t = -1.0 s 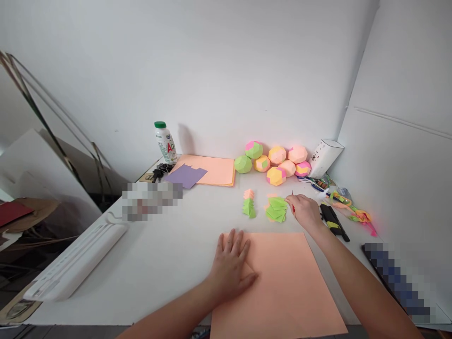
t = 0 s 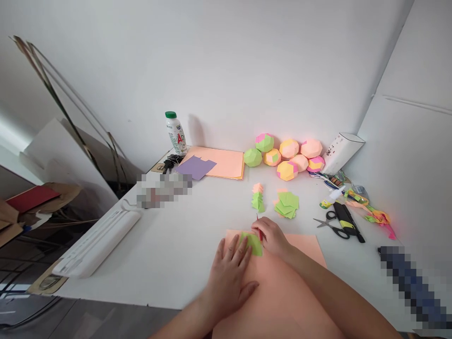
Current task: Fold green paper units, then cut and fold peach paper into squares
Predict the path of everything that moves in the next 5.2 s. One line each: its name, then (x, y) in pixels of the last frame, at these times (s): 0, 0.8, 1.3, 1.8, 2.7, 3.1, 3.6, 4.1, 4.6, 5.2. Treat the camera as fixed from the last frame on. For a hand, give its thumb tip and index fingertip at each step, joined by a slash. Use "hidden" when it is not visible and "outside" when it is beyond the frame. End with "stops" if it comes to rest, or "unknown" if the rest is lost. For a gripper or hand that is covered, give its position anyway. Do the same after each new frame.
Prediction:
small green paper rectangle: (251, 244) (237, 237) (236, 239) (236, 238) (235, 237) stops
thin red pen: (260, 234) (254, 242) (254, 242) (254, 241) (254, 240) (250, 242) (252, 247) stops
left hand: (257, 280)/(255, 245) (250, 276)/(239, 243) (236, 262)/(237, 246) (236, 256)/(237, 243) (234, 255)/(237, 244) (217, 254)/(231, 242) (222, 236)/(231, 241) stops
right hand: (258, 229)/(253, 235) (252, 238)/(243, 241) (251, 243)/(242, 243) (250, 242)/(244, 243) (251, 241)/(243, 242) (248, 237)/(242, 239) (249, 238)/(241, 241) stops

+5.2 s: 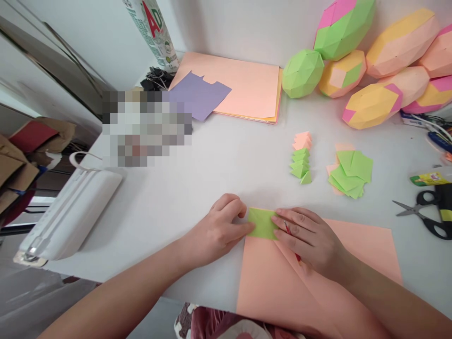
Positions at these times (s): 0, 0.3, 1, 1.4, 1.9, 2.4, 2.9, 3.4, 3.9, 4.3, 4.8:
thin red pen: (296, 250) (296, 250) (296, 250) (295, 250) (295, 250) (297, 248) (322, 231) (318, 232) (317, 233) (317, 233) (330, 217)
left hand: (245, 224)/(255, 230) (245, 224)/(255, 230) (246, 225)/(254, 232) (247, 226)/(255, 232) (250, 230)/(258, 233) (255, 238)/(270, 233) (253, 240)/(261, 238) stops
right hand: (289, 237)/(276, 237) (289, 238)/(276, 237) (287, 236)/(276, 238) (288, 238)/(276, 238) (286, 236)/(275, 237) (286, 234)/(276, 236) (294, 214)/(292, 222) (292, 221)/(296, 226) (293, 221)/(294, 227) (294, 222)/(294, 227) (299, 207)/(306, 213)

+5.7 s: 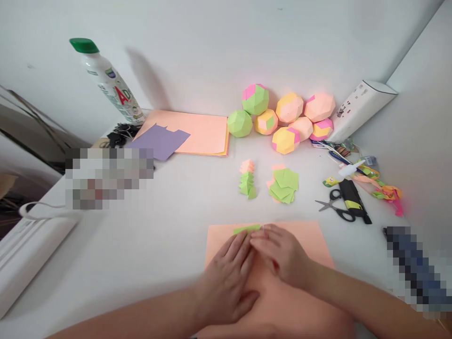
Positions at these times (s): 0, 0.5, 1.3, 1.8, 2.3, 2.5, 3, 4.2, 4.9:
thin red pen: (268, 230) (272, 253) (271, 245) (272, 246) (274, 248) (274, 249) (273, 248) (274, 250) (285, 247)
left hand: (253, 291)/(259, 247) (247, 280)/(255, 245) (251, 279)/(256, 244) (250, 280)/(255, 244) (254, 279)/(255, 246) (253, 278)/(255, 245) (252, 277)/(254, 246) (255, 281)/(255, 246) (263, 286)/(260, 245)
right hand: (261, 247)/(250, 245) (267, 251)/(254, 244) (266, 250)/(254, 244) (264, 251)/(254, 244) (269, 248)/(258, 244) (269, 247)/(258, 242) (268, 250)/(258, 242) (269, 248)/(258, 242) (273, 238)/(263, 234)

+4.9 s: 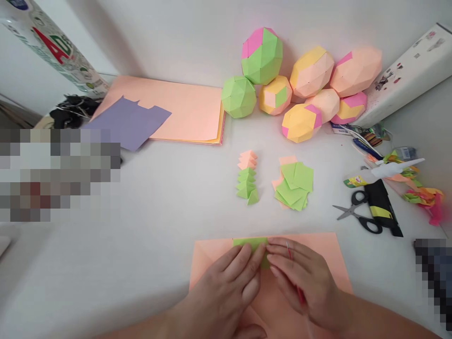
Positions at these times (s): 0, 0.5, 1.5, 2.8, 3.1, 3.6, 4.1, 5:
small green paper rectangle: (250, 251) (252, 251) (251, 252) (238, 275) (212, 316) outside (182, 329) (168, 332)
large peach paper sheet: (270, 290) (270, 290) (270, 290) (266, 281) (262, 266) (262, 257) stops
thin red pen: (299, 288) (301, 255) (300, 255) (299, 291) (296, 280) outside outside outside
left hand: (266, 332)/(262, 267) (265, 323)/(262, 265) (266, 326)/(260, 265) (238, 329)/(251, 289) outside/(221, 334) outside outside/(176, 328) outside/(159, 338)
right hand: (282, 269)/(268, 262) (278, 241)/(276, 249) (277, 242)/(277, 251) (285, 269)/(271, 261) (281, 259)/(271, 259) outside outside outside

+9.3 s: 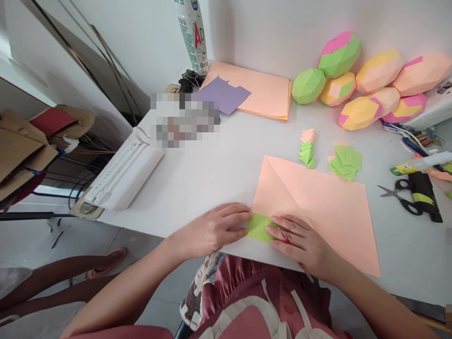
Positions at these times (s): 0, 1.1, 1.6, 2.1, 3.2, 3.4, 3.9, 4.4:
left hand: (241, 233)/(249, 235) (237, 229)/(249, 230) (237, 230)/(249, 231) (237, 229)/(247, 231) (244, 234)/(246, 240) (244, 230)/(247, 240) (241, 229)/(248, 243) (254, 233)/(255, 237)

